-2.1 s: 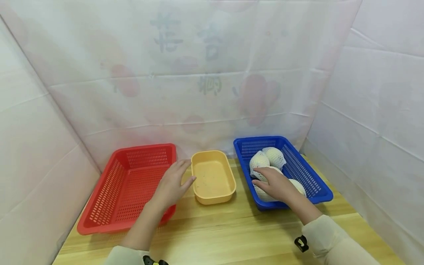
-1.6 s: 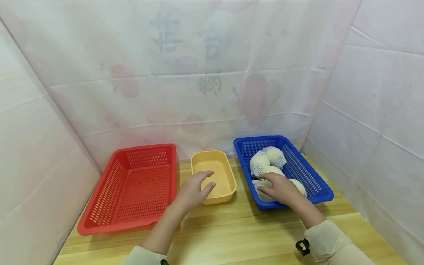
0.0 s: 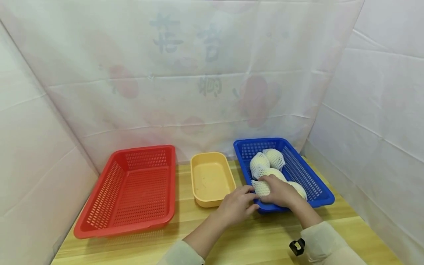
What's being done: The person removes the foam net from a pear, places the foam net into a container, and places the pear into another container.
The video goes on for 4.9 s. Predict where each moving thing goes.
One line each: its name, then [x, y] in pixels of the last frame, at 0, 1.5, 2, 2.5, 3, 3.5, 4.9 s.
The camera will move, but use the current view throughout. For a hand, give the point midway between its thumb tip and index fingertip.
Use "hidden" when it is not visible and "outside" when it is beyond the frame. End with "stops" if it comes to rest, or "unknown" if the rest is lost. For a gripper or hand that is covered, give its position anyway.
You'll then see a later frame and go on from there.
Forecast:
yellow pear: [264, 189] [228, 194] [216, 201] [215, 209] [215, 217] [216, 219] [218, 226]
white foam net: [262, 188] [227, 193] [216, 201] [215, 209] [215, 217] [216, 216] [216, 221]
left hand: [264, 205] [228, 193] [220, 198] [220, 208] [221, 219] [220, 217] [220, 214]
right hand: [264, 191] [230, 194] [219, 201] [215, 210] [215, 224] [217, 222] [220, 214]

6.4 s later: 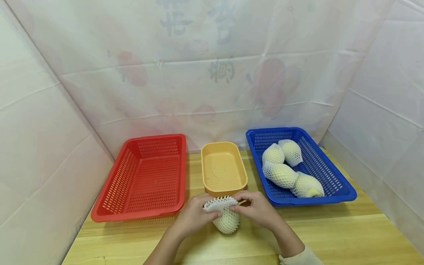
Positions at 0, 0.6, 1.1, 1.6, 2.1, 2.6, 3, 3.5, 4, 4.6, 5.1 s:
white foam net: [224, 213] [224, 208] [225, 204] [225, 192] [225, 181] [221, 167] [218, 168] [217, 171] [219, 173] stops
right hand: [233, 208] [235, 203] [235, 207] [236, 195] [237, 181] [232, 165] [227, 167] [225, 168] [228, 166] [225, 174] [221, 191]

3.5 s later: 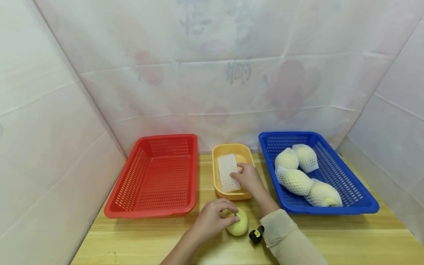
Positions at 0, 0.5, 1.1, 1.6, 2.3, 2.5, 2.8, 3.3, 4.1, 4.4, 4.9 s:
yellow pear: [237, 222] [237, 222] [237, 223] [237, 222] [237, 222] [237, 223] [234, 216] [223, 201] [191, 188] [180, 187] [175, 188]
left hand: [243, 219] [243, 218] [243, 218] [243, 217] [245, 221] [246, 220] [245, 216] [232, 200] [197, 186] [187, 183] [181, 186]
right hand: [237, 171] [239, 169] [236, 177] [232, 194] [237, 220] [236, 219] [234, 213] [230, 195] [195, 190] [184, 190] [184, 195]

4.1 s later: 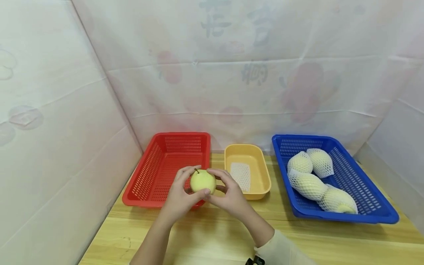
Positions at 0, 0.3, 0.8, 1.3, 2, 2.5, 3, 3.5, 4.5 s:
yellow pear: [203, 183] [193, 181] [187, 182] [190, 187] [191, 192] [190, 192] stops
left hand: [209, 181] [199, 178] [193, 181] [197, 189] [197, 195] [196, 193] [196, 194] [199, 191] [265, 209]
right hand: [207, 185] [196, 184] [195, 190] [199, 198] [200, 203] [201, 202] [246, 190] [314, 183] [334, 198]

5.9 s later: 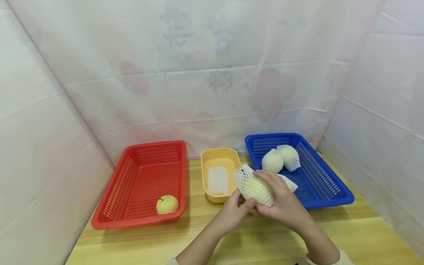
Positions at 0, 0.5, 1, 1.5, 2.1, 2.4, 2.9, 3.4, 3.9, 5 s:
yellow pear: [256, 189] [233, 192] [226, 193] [227, 202] [229, 212] [228, 215] [227, 216] [225, 217] [225, 217] [227, 221]
white foam net: [254, 187] [231, 190] [224, 191] [227, 199] [229, 210] [229, 214] stops
left hand: [259, 194] [238, 188] [227, 191] [232, 204] [235, 219] [234, 222] [233, 220] [232, 222] [227, 218] [229, 215]
right hand: [257, 191] [233, 195] [230, 193] [233, 199] [230, 215] [229, 216] [230, 217] [229, 217] [229, 216] [230, 212]

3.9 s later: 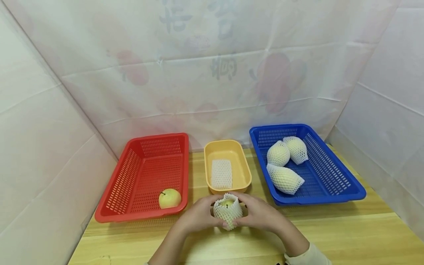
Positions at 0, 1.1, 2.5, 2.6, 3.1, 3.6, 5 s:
white foam net: [228, 213] [227, 213] [227, 204] [227, 202] [231, 196] [231, 194] [231, 163]
left hand: [230, 214] [232, 210] [230, 209] [230, 207] [231, 208] [233, 206] [235, 212]
right hand: [232, 211] [233, 208] [237, 206] [237, 207] [241, 198] [243, 192] [242, 158]

